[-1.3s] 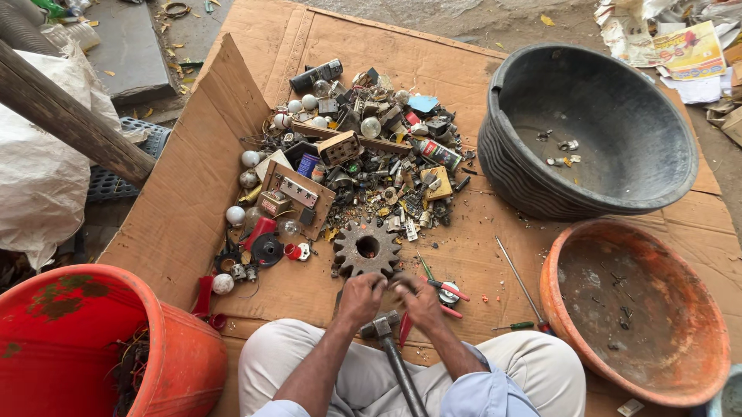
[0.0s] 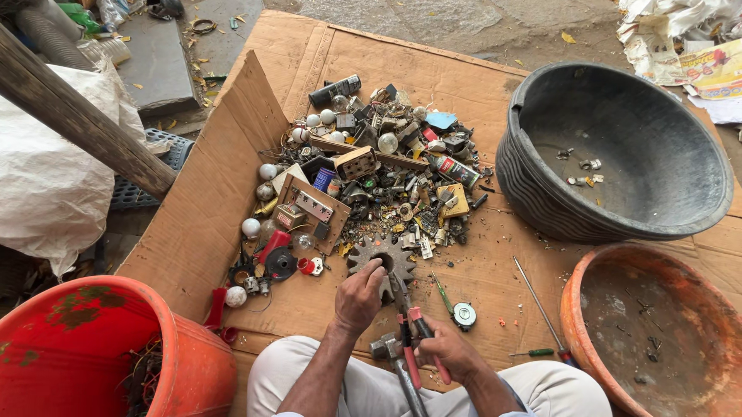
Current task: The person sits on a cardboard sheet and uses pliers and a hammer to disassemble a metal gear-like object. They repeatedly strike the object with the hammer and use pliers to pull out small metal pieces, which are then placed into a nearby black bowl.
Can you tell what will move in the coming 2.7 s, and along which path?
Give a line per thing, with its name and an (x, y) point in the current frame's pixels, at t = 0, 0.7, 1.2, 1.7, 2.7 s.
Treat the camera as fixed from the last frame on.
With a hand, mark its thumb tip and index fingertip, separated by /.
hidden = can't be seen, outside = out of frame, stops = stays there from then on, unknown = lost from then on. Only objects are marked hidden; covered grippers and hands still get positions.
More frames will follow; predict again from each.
red-handled pliers: (412, 321) (421, 328) (424, 325) (422, 327) (428, 314)
left hand: (376, 278)/(381, 266) (385, 287)/(391, 275) (386, 280)/(389, 274) (385, 281)/(389, 274) (368, 276)/(365, 269)
right hand: (422, 350)/(406, 330) (440, 349)/(414, 332) (444, 347)/(422, 331) (440, 354)/(422, 338) (430, 340)/(423, 330)

